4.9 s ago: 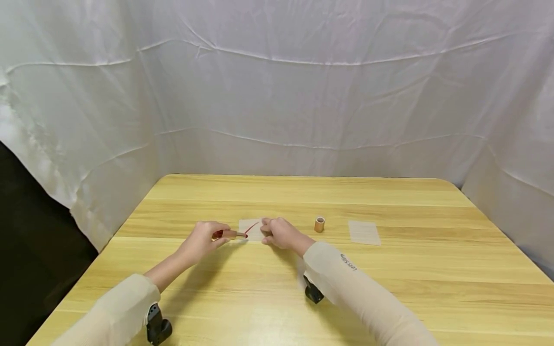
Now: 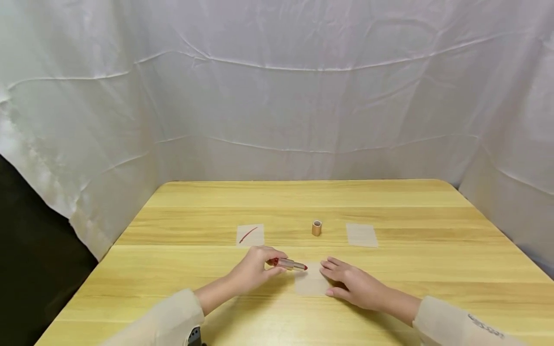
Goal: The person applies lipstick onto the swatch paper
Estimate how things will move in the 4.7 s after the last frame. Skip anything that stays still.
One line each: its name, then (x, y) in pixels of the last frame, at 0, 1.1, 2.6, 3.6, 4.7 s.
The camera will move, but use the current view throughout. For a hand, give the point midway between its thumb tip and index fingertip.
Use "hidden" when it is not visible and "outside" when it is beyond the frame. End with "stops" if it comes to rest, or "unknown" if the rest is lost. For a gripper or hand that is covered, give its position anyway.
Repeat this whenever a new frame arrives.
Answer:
rose-gold tube of red lipstick: (288, 264) (298, 258) (303, 263) (300, 268) (295, 279)
left hand: (289, 266) (300, 259) (304, 267) (302, 270) (297, 280)

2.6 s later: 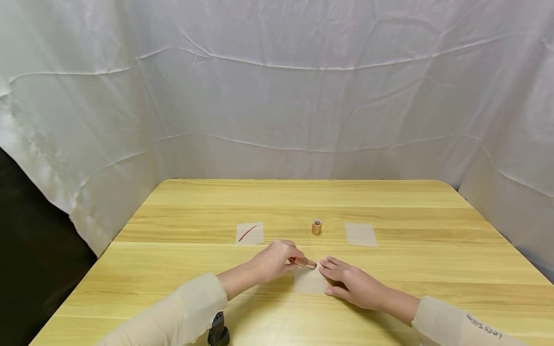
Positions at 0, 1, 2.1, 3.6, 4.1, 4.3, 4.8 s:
rose-gold tube of red lipstick: (302, 262) (300, 267) (295, 277) (288, 287) (288, 282) (288, 278) (291, 269)
left hand: (304, 266) (302, 269) (296, 279) (289, 289) (287, 285) (288, 281) (291, 272)

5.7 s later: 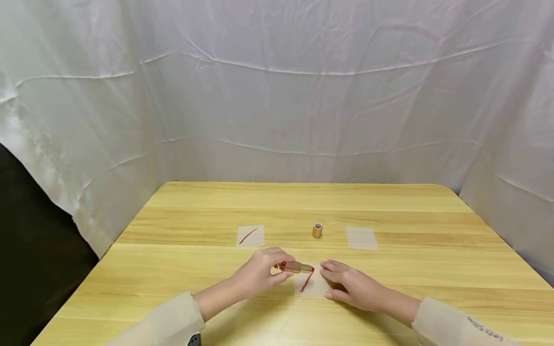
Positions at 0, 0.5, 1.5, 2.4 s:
rose-gold tube of red lipstick: (295, 267) (299, 261) (303, 241) (333, 233)
left hand: (296, 270) (299, 264) (305, 243) (335, 234)
right hand: (323, 281) (329, 274) (354, 242) (370, 234)

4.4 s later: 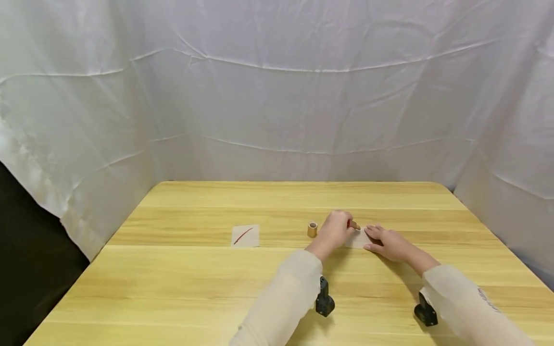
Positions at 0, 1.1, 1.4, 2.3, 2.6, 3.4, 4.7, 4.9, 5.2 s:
rose-gold tube of red lipstick: (354, 225) (358, 228) (359, 229) (359, 230) (359, 231) (358, 234) (351, 240) (349, 241) (347, 242)
left hand: (354, 227) (358, 229) (360, 230) (360, 231) (360, 231) (359, 233) (352, 241) (350, 243) (347, 244)

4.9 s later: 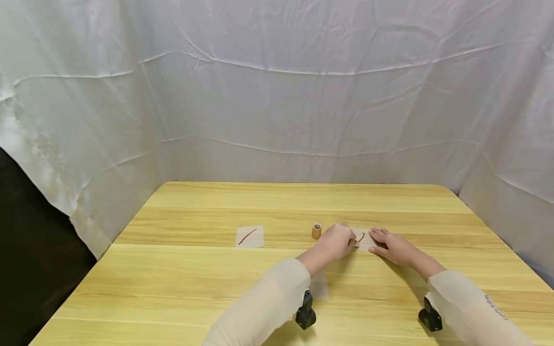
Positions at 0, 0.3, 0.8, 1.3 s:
rose-gold tube of red lipstick: (354, 242) (351, 244) (346, 239) (339, 241)
left hand: (355, 244) (352, 246) (347, 241) (339, 243)

